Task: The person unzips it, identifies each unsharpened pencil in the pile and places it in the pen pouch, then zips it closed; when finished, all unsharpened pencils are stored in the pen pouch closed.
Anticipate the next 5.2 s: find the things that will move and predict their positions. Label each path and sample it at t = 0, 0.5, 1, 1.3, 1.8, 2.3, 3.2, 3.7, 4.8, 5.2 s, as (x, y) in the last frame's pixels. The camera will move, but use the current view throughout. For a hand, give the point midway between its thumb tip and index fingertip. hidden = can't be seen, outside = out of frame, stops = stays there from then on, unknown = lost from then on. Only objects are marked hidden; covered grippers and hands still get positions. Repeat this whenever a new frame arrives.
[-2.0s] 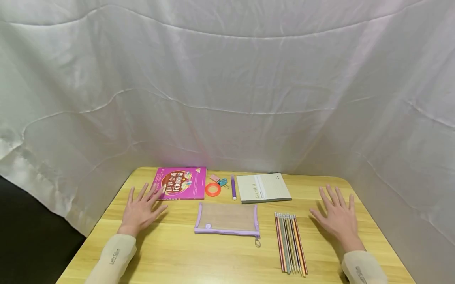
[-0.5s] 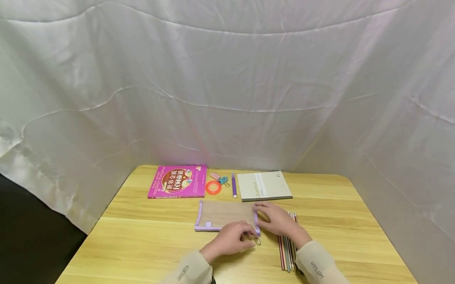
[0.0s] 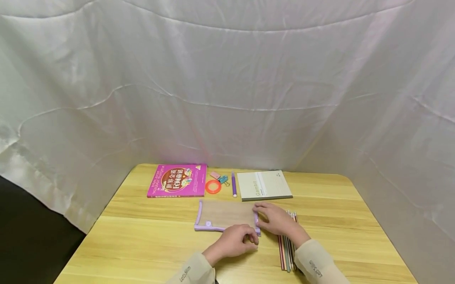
left hand: (259, 245) (256, 242) (257, 242) (254, 241) (251, 241) (240, 240) (188, 239) (189, 240) (219, 227) (221, 228)

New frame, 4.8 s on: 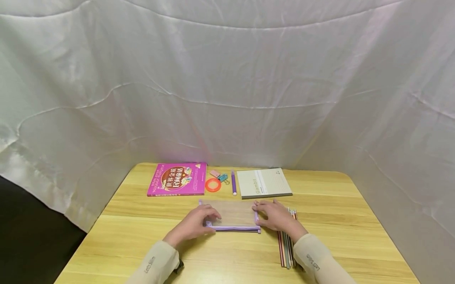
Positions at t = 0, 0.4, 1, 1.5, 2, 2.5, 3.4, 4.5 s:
purple-trimmed mesh pen pouch: (228, 215) (229, 216) (229, 216) (232, 219) (233, 226) (228, 229) (230, 226) (229, 225)
left hand: (219, 226) (221, 227) (222, 226) (226, 228) (231, 229) (232, 234) (235, 231) (233, 228)
right hand: (256, 215) (255, 215) (259, 208) (287, 201) (299, 211) (300, 217) stops

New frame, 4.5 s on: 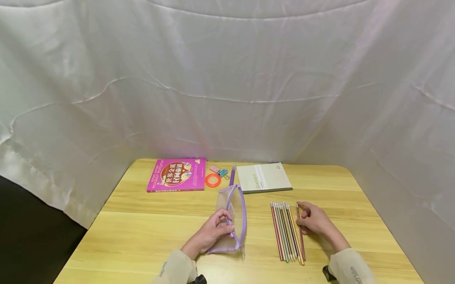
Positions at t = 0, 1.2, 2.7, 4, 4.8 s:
red striped pencil: (301, 232) (285, 220) (241, 212) (237, 216) hidden
right hand: (298, 213) (287, 198) (242, 192) (261, 192) (294, 212)

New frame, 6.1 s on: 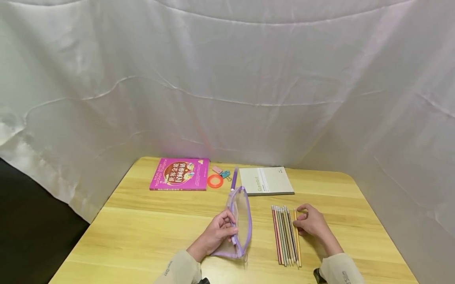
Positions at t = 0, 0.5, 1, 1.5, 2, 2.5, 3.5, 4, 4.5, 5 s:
yellow pencil: (298, 237) (298, 238) (298, 225) (276, 214) (251, 212) (244, 216) hidden hidden hidden hidden
right hand: (297, 217) (297, 217) (300, 205) (282, 192) (257, 189) (247, 197) (253, 197) (293, 203) (291, 214) (289, 215)

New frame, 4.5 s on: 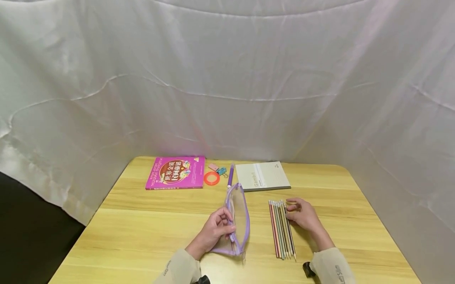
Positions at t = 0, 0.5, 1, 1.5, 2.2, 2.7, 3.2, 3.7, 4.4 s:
right hand: (288, 208) (286, 210) (285, 209) (284, 209) (282, 207) (277, 214) (277, 216) (276, 216) (272, 218)

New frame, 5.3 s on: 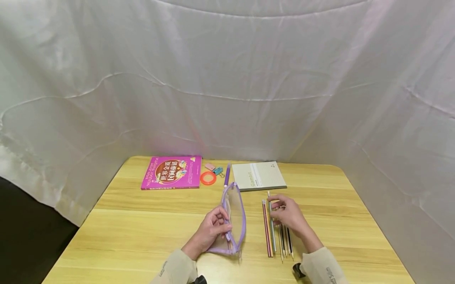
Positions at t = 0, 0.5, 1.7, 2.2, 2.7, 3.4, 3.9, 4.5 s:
teal striped pencil: (272, 222) (260, 218) (239, 214) (235, 214) (234, 215) hidden hidden hidden
right hand: (271, 207) (260, 201) (242, 201) (237, 207) (235, 207) (263, 203) (267, 209) (267, 212)

